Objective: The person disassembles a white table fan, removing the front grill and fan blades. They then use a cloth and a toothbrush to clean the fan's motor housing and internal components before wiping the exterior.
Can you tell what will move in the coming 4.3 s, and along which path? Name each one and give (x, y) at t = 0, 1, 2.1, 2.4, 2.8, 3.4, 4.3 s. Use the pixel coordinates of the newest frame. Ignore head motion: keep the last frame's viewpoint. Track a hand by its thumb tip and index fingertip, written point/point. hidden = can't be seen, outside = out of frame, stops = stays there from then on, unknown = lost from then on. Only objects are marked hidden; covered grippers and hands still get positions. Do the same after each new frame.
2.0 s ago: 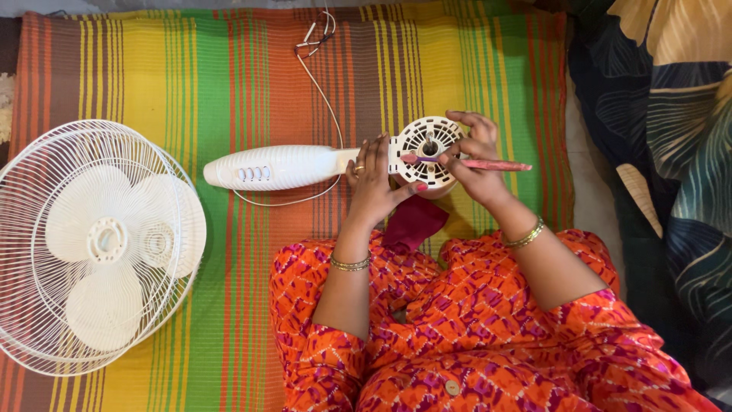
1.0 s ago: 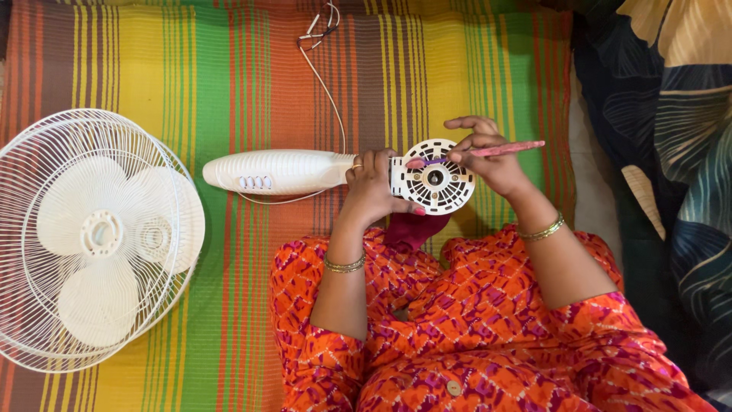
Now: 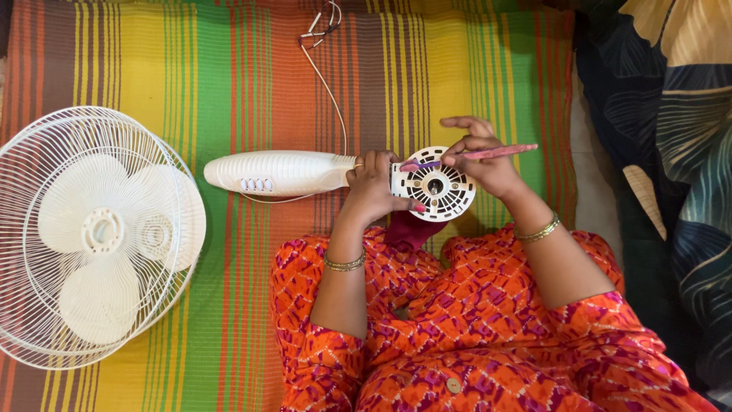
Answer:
pink and purple toothbrush: (471, 156) (502, 138) (499, 137) (493, 140) (484, 146) (485, 142) (464, 160)
right hand: (446, 159)/(447, 160) (478, 138)/(481, 144) (470, 141)/(473, 146) (463, 143)/(465, 149) (456, 152)/(457, 155) (457, 146)/(458, 152) (438, 172)/(439, 171)

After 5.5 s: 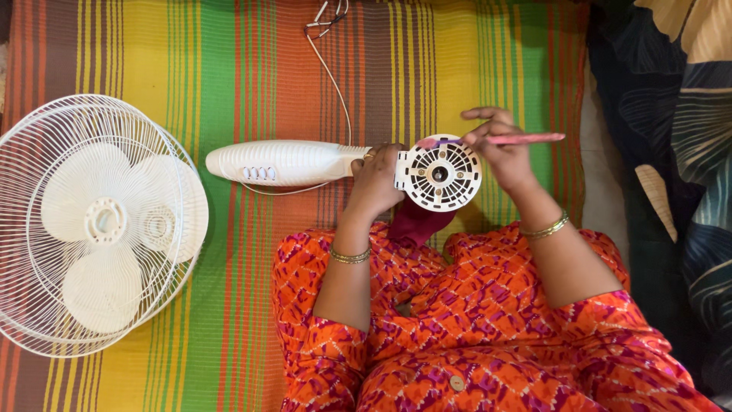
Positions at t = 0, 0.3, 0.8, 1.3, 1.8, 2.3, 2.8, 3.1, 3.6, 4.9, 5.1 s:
pink and purple toothbrush: (493, 140) (525, 134) (522, 136) (522, 158) (526, 163) (512, 165) (497, 166) (510, 161) (504, 162) (471, 182) (504, 168)
left hand: (403, 195)/(400, 152) (407, 196)/(398, 151) (405, 195)/(399, 152) (410, 193)/(398, 152) (406, 195)/(397, 152) (409, 195)/(397, 153) (405, 195)/(398, 151) (407, 193)/(399, 151) (407, 194)/(398, 151) (416, 186)/(396, 138) (410, 184)/(397, 138)
right hand: (466, 139)/(467, 145) (507, 135)/(506, 142) (505, 143)/(503, 152) (493, 174)/(494, 176) (494, 182)/(497, 185) (486, 184)/(486, 186) (476, 182)/(476, 182) (485, 178)/(481, 179) (478, 180)/(478, 180) (439, 184)/(446, 180) (470, 183)/(477, 180)

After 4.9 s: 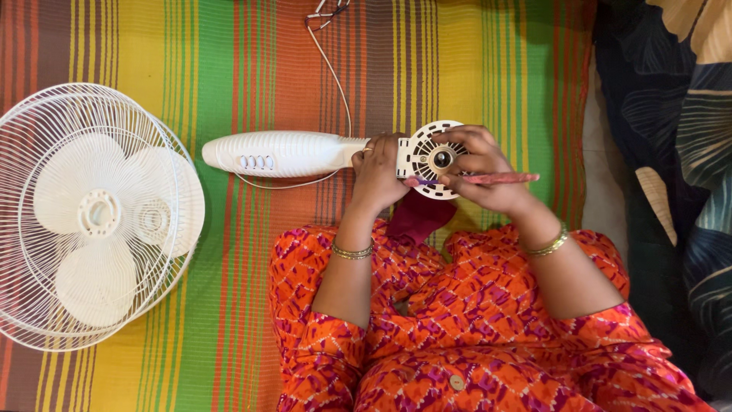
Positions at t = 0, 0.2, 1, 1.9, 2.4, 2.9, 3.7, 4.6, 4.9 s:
pink and purple toothbrush: (474, 180) (507, 167) (483, 166) (525, 113) (505, 151) (510, 162) (524, 188) stops
maroon cloth: (419, 219) (419, 219) (419, 219) (419, 219) (433, 211) (415, 202) (420, 196) (435, 182) (428, 190)
left hand: (418, 183)/(398, 136) (412, 181)/(400, 135) (425, 183)/(400, 140) (388, 172)/(389, 162) (423, 226)/(421, 198) (384, 199)/(389, 170) (375, 181)/(390, 163) (397, 181)/(395, 175) (411, 190)/(407, 179)
right hand: (442, 182)/(449, 178) (473, 181)/(479, 178) (458, 180)/(456, 174) (515, 111)/(520, 113) (507, 128)/(508, 125) (498, 134)/(482, 137) (445, 186)/(451, 153) (442, 177)/(444, 160) (443, 179)/(443, 163)

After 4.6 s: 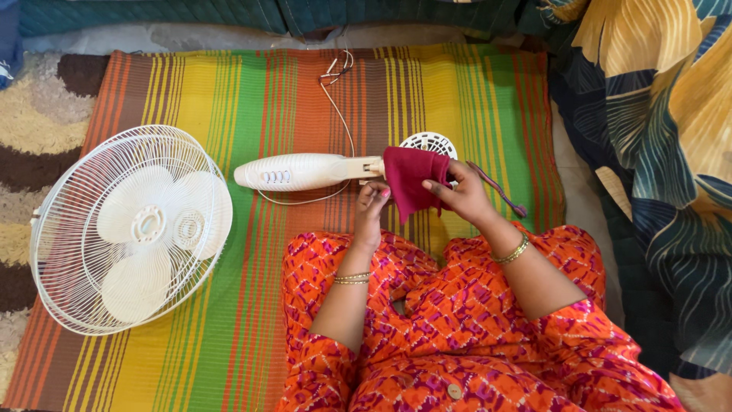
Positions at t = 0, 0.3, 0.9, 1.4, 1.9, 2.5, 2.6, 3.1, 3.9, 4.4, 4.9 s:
maroon cloth: (416, 180) (412, 187) (413, 198) (412, 204) (419, 201) (413, 192) (415, 194) (413, 204) (395, 183) (441, 179) (436, 158)
left hand: (390, 189)/(389, 188) (402, 196)/(399, 191) (400, 209)/(398, 188) (409, 215)/(409, 203) (415, 216)/(417, 205) (402, 205)/(399, 192) (409, 209)/(405, 197) (394, 197)/(389, 192) (394, 202)/(395, 185) (422, 209)/(414, 199) (424, 192)/(400, 156)
right hand: (426, 184)/(427, 171) (428, 186)/(427, 174) (416, 207)/(414, 170) (413, 215)/(409, 202) (423, 202)/(415, 192) (429, 194)/(422, 181) (432, 193)/(422, 181) (426, 201)/(427, 203) (430, 193)/(426, 149) (443, 180)/(446, 165) (436, 187)/(431, 162)

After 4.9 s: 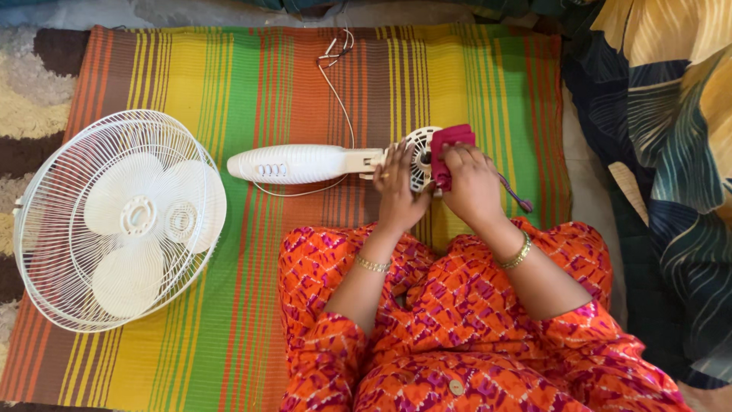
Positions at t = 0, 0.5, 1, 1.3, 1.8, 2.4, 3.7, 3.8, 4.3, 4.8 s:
white fan body with motor housing: (349, 160) (343, 163) (345, 162) (350, 166) (351, 166) (348, 166) (354, 161) (354, 162) (356, 163) (378, 148)
maroon cloth: (451, 151) (486, 150) (451, 154) (456, 153) (457, 151) (457, 151) (458, 131) (458, 131) (464, 135) (503, 116)
left hand: (433, 184)/(409, 145) (441, 181)/(411, 147) (440, 181)/(416, 153) (436, 178)/(418, 156) (433, 181)/(419, 159) (434, 182)/(418, 158) (353, 170)/(335, 180) (348, 173)/(346, 179) (331, 165)/(343, 167) (381, 158)/(380, 150)
right hand: (447, 180)/(443, 153) (491, 158)/(485, 142) (463, 162)/(450, 147) (466, 158)/(456, 149) (466, 156)/(458, 147) (461, 161)/(449, 146) (446, 144)/(449, 130) (447, 144)/(448, 131) (453, 148)/(454, 132) (490, 120)/(493, 116)

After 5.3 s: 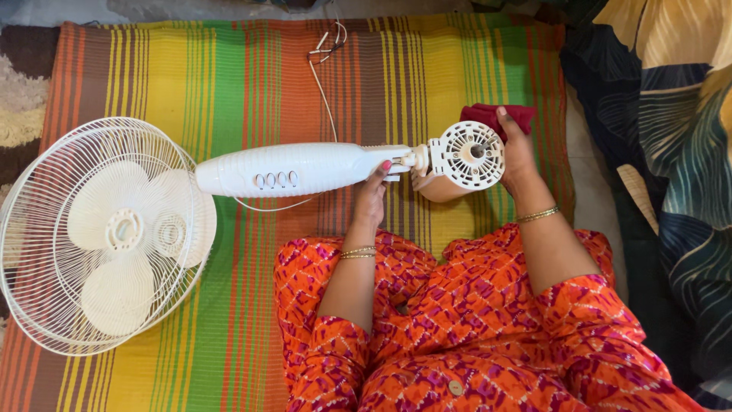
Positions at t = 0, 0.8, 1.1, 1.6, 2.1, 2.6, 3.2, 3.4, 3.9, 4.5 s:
white fan body with motor housing: (371, 159) (351, 164) (353, 165) (346, 174) (350, 172) (348, 169) (341, 177) (340, 179) (324, 187) (341, 191)
maroon cloth: (496, 119) (489, 172) (436, 162) (413, 167) (436, 144) (444, 138) (441, 139) (441, 139) (434, 137) (417, 169)
left hand: (388, 165)/(380, 153) (363, 158)/(363, 159) (363, 159)/(365, 160) (355, 166)/(362, 171) (362, 169)/(371, 167) (388, 166)/(368, 148) (373, 162)/(350, 129) (375, 165)/(351, 132) (363, 184)/(350, 140) (376, 187)/(358, 149)
right hand: (502, 109)/(486, 112) (484, 156)/(484, 158) (439, 167)/(441, 152) (426, 180)/(410, 160) (438, 159)/(435, 134) (454, 149)/(449, 124) (448, 152)/(443, 124) (447, 151)/(442, 124) (443, 148)/(437, 124) (425, 187)/(418, 161)

